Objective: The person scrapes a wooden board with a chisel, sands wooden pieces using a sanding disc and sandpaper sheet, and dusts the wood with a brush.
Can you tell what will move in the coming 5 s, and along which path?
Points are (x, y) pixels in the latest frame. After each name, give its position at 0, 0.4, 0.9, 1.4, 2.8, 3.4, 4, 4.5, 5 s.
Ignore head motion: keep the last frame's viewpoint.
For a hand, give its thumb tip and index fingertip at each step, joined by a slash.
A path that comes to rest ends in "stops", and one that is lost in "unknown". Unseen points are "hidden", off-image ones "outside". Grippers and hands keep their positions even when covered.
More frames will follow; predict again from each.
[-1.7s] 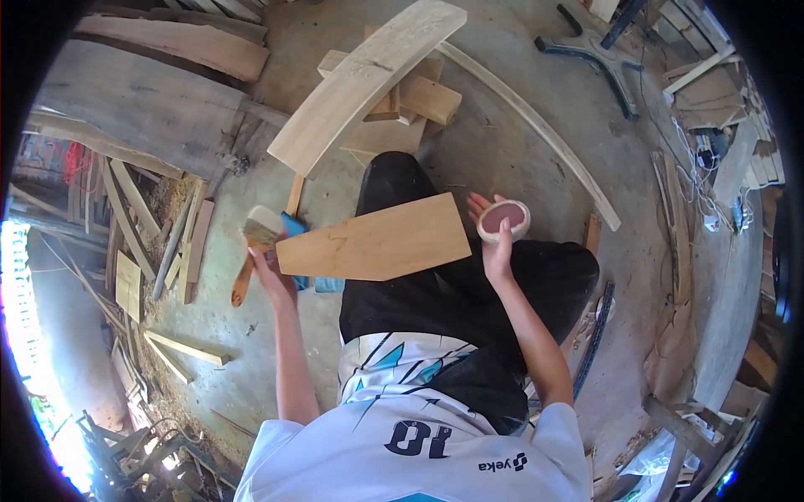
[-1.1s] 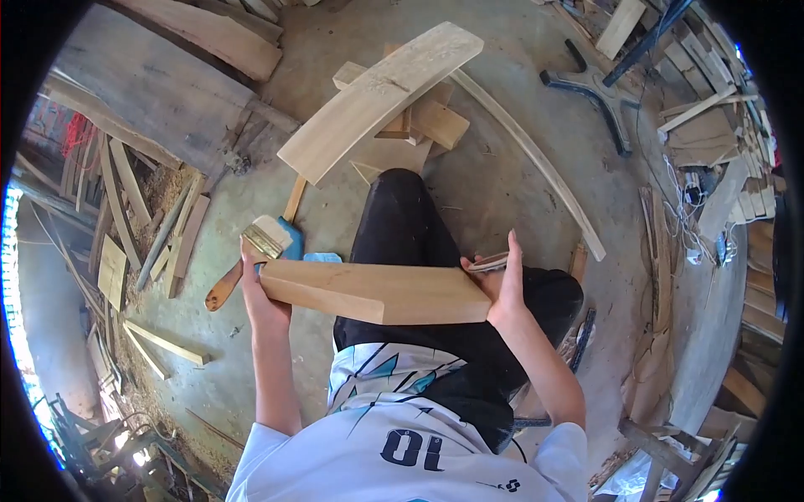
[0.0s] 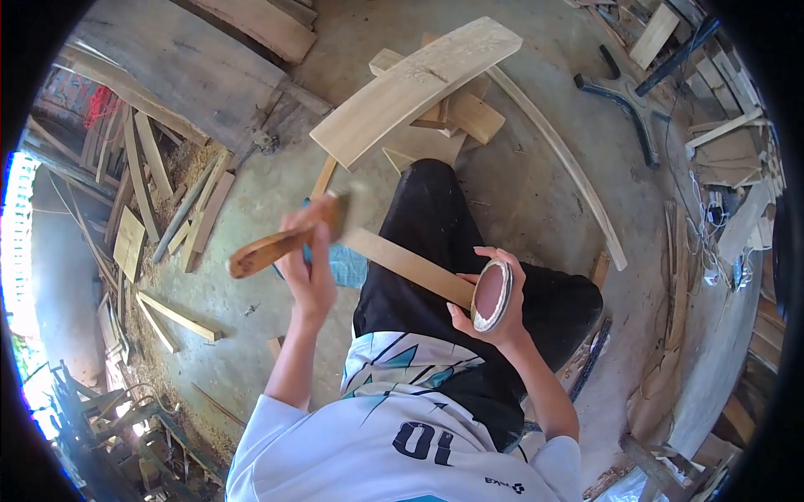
tapered wooden board: (400, 260) (394, 259) (411, 261) (403, 259) (422, 260) (425, 262) (414, 258) (437, 264) (415, 240)
wooden-handled paintbrush: (308, 232) (284, 204) (361, 222) (335, 214) (344, 203) (347, 202) (335, 206) (343, 197) (356, 179)
round sanding disc: (491, 296) (490, 301) (498, 293) (444, 275) (485, 277) (494, 275) (478, 282) (416, 265) (468, 216)
left hand: (324, 223)/(325, 201) (290, 199)/(288, 197) (368, 218)/(370, 214) (329, 205)/(341, 201) (338, 196)/(345, 190) (345, 197)/(351, 193) (333, 201)/(339, 197) (344, 191)/(345, 194) (369, 177)/(361, 186)
right hand: (449, 309)/(498, 251) (451, 314)/(497, 257) (453, 316)/(503, 249) (415, 315)/(451, 232) (467, 305)/(490, 240) (477, 306)/(485, 238) (465, 314)/(475, 243) (405, 294)/(408, 222) (451, 234)/(466, 188)

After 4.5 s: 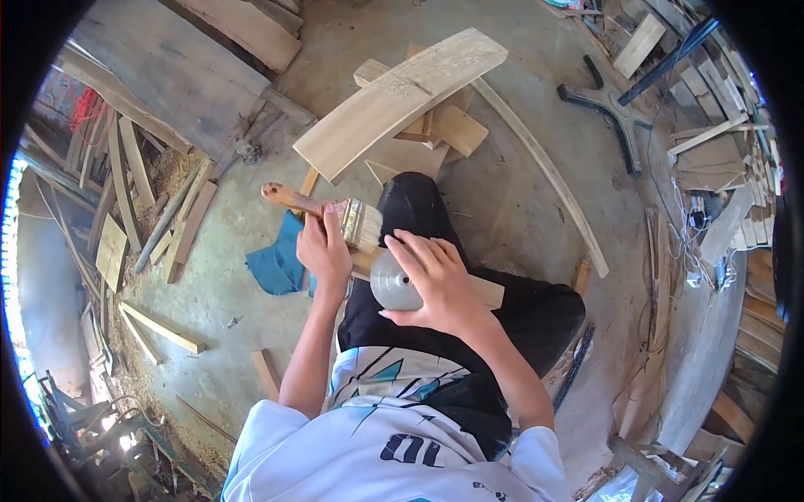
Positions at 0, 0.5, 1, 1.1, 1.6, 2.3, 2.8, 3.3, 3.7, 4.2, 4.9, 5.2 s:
tapered wooden board: (421, 279) (399, 255) (398, 245) (399, 243) (407, 245) (408, 245) (416, 245) (416, 246) (412, 251) (418, 238) (413, 239) (407, 242)
wooden-handled paintbrush: (327, 212) (339, 194) (334, 195) (338, 196) (352, 195) (356, 191) (361, 191) (359, 194) (351, 195) (348, 195) (365, 189) (354, 191)
round sanding disc: (401, 281) (451, 230) (418, 279) (434, 271) (472, 262) (451, 230) (481, 250) (486, 260) (495, 270) (500, 229) (474, 238) (431, 241)
left hand: (328, 206)/(329, 208) (353, 191)/(345, 200) (342, 191)/(340, 199) (345, 192)/(344, 200) (362, 193)/(353, 205) (364, 189)/(355, 202) (373, 190)/(363, 197) (368, 192)/(360, 203) (360, 194)/(349, 212) (359, 195)/(351, 202) (379, 192)/(370, 189) (365, 192)/(355, 203)
right hand: (390, 310)/(393, 238) (434, 248)/(449, 202) (406, 303)/(412, 246) (422, 294)/(432, 233) (448, 277)/(482, 230) (429, 244)/(460, 203) (461, 265)/(491, 221) (470, 274)/(498, 229) (482, 279)/(503, 258) (486, 230)/(510, 218) (450, 233)/(490, 213) (411, 249)/(431, 212)

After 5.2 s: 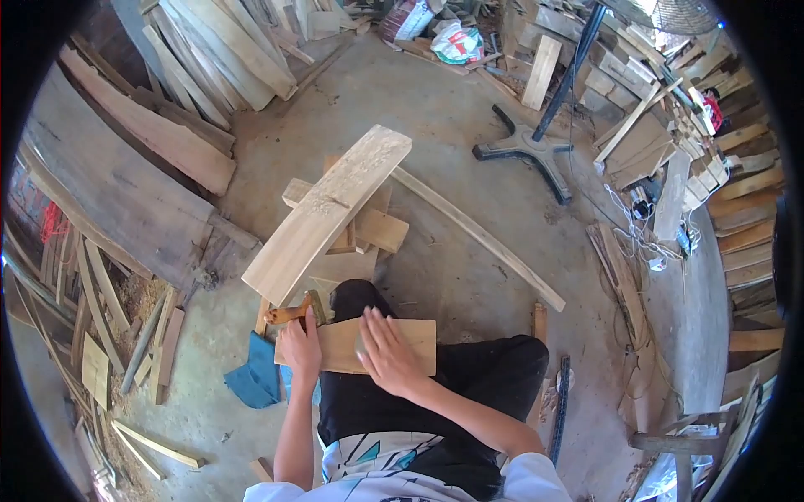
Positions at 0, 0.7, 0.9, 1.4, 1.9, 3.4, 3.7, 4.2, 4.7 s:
wooden-handled paintbrush: (300, 311) (304, 308) (301, 312) (299, 313) (303, 309) (227, 363) (233, 369) (230, 381) (264, 350)
round sanding disc: (374, 341) (363, 331) (367, 357) (359, 345) (368, 316) (321, 355) (329, 366) (283, 338) (310, 340)
left hand: (309, 311)/(304, 321) (313, 308)/(309, 321) (309, 311)/(306, 324) (306, 312)/(304, 326) (314, 309)/(311, 316) (217, 368)/(215, 351) (224, 371)/(220, 354) (221, 375)/(222, 359) (279, 342)/(279, 350)
right hand: (359, 353)/(368, 317) (358, 336)/(367, 327) (366, 363)/(372, 353) (348, 347)/(355, 339) (365, 316)/(376, 313) (320, 361)/(324, 352) (328, 372)/(331, 363) (279, 340)/(286, 331) (308, 347)/(312, 335)

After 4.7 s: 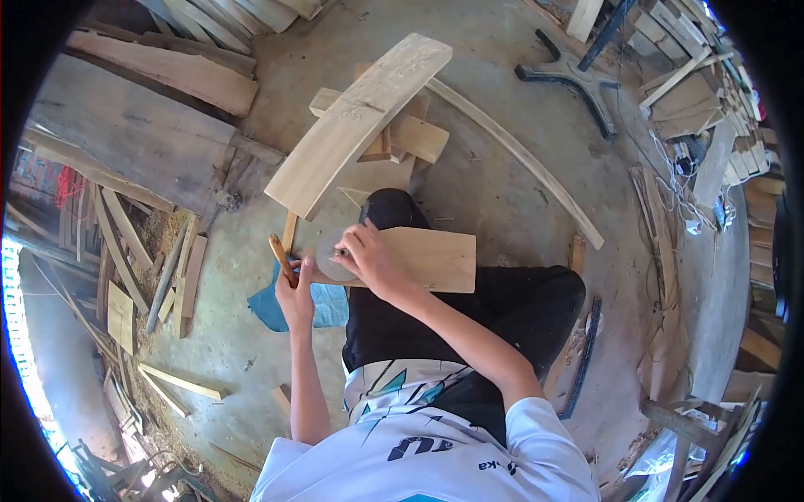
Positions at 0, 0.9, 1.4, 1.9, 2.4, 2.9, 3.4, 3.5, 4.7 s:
tapered wooden board: (400, 259) (374, 272) (373, 280) stops
wooden-handled paintbrush: (288, 267) (274, 279) (263, 296) (256, 291) (326, 308) (338, 287) (418, 304) (403, 279) (471, 314)
round sanding disc: (338, 254) (474, 243) (482, 256) (498, 263) (491, 265) (488, 264) (489, 263) (488, 262) (480, 262)
left hand: (304, 258)/(304, 267) (278, 270)/(290, 276) (263, 277)/(274, 288) (263, 273)/(263, 261) (338, 307)/(336, 299) (361, 271)/(362, 263) (435, 314)/(432, 310) (424, 280)/(418, 275) (485, 315)/(480, 309)
right hand: (336, 262)/(340, 248) (486, 239)/(474, 243) (485, 254)/(481, 242) (505, 263)/(498, 253) (498, 262)/(491, 255) (497, 261)/(488, 255) (497, 259)/(487, 259) (497, 259)/(487, 258) (489, 254)/(480, 261)

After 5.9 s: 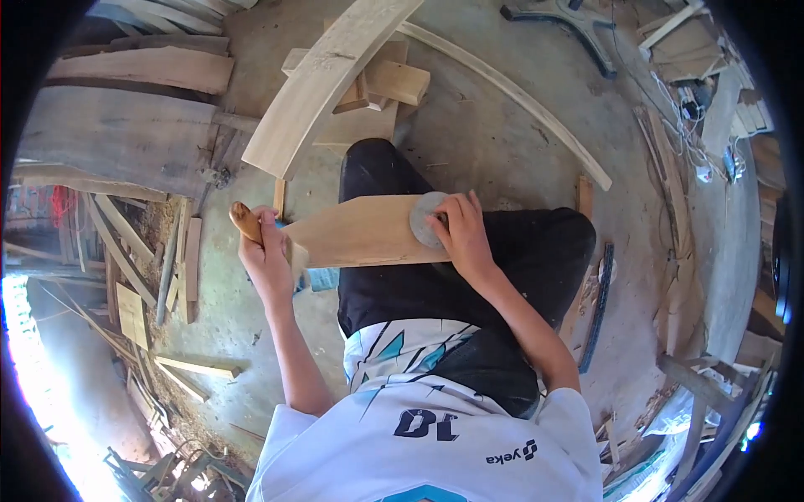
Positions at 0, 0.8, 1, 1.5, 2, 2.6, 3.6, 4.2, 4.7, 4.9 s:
wooden-handled paintbrush: (266, 238) (327, 218) (324, 219) (328, 217) (329, 214) (326, 213) (289, 298) (328, 316) stops
round sanding disc: (433, 220) (457, 199) (451, 201) (455, 202) (455, 227) (452, 192) (493, 215) (494, 209) (491, 208) (489, 202)
dark blue sandpaper sheet: (297, 279) (297, 279) (297, 279) (297, 279) (297, 279) (297, 279) (297, 279) (297, 279) (240, 275) (230, 277)
left hand: (269, 212)/(278, 219) (360, 213)/(351, 199) (355, 212)/(346, 204) (359, 207)/(349, 202) (362, 210)/(351, 203) (360, 207)/(348, 202) (301, 295)/(303, 303) (330, 277)/(328, 282) (297, 280)/(289, 278) (277, 276)/(272, 275)
right hand: (432, 218)/(441, 210) (443, 200)/(446, 183) (437, 203)/(443, 182) (446, 204)/(450, 182) (445, 227)/(451, 206) (439, 193)/(448, 173) (503, 193)/(490, 187) stops

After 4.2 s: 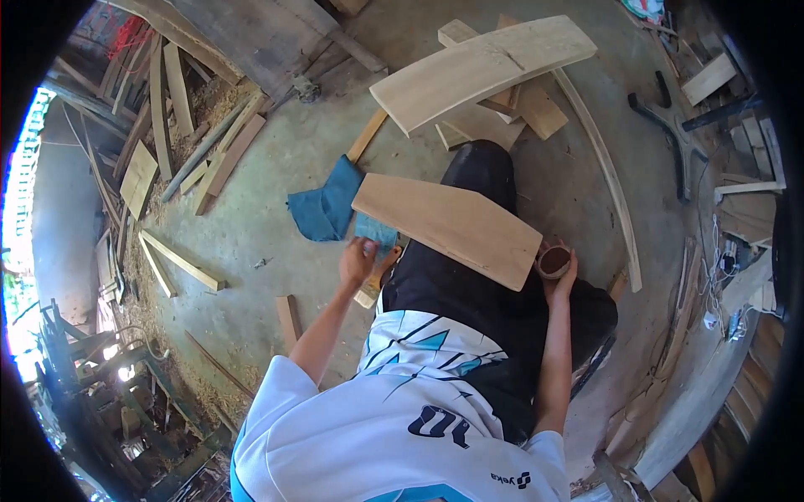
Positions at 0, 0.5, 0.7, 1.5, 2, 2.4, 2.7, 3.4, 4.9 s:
tapered wooden board: (448, 226) (448, 226) (448, 226) (473, 237) (456, 229) (445, 217) (459, 222) hidden (466, 222)
round sanding disc: (554, 261) (549, 258) (549, 252) (548, 242) stops
dark blue sandpaper sheet: (324, 205) (324, 200) (324, 198) (446, 214) (487, 240) (510, 245) (515, 251) hidden (525, 253)
left hand: (377, 243)/(370, 246) (339, 229)/(332, 222) (326, 216)/(320, 212) (465, 260)/(462, 216) (507, 257)/(508, 209) (529, 250)/(529, 210) (526, 256)/(527, 217) unknown
right hand: (575, 249)/(559, 237) (569, 252)/(556, 242) (569, 248)/(557, 240) (517, 275)/(540, 247) (538, 267)/(512, 252) (558, 265)/(521, 248) (581, 271)/(593, 252) unknown

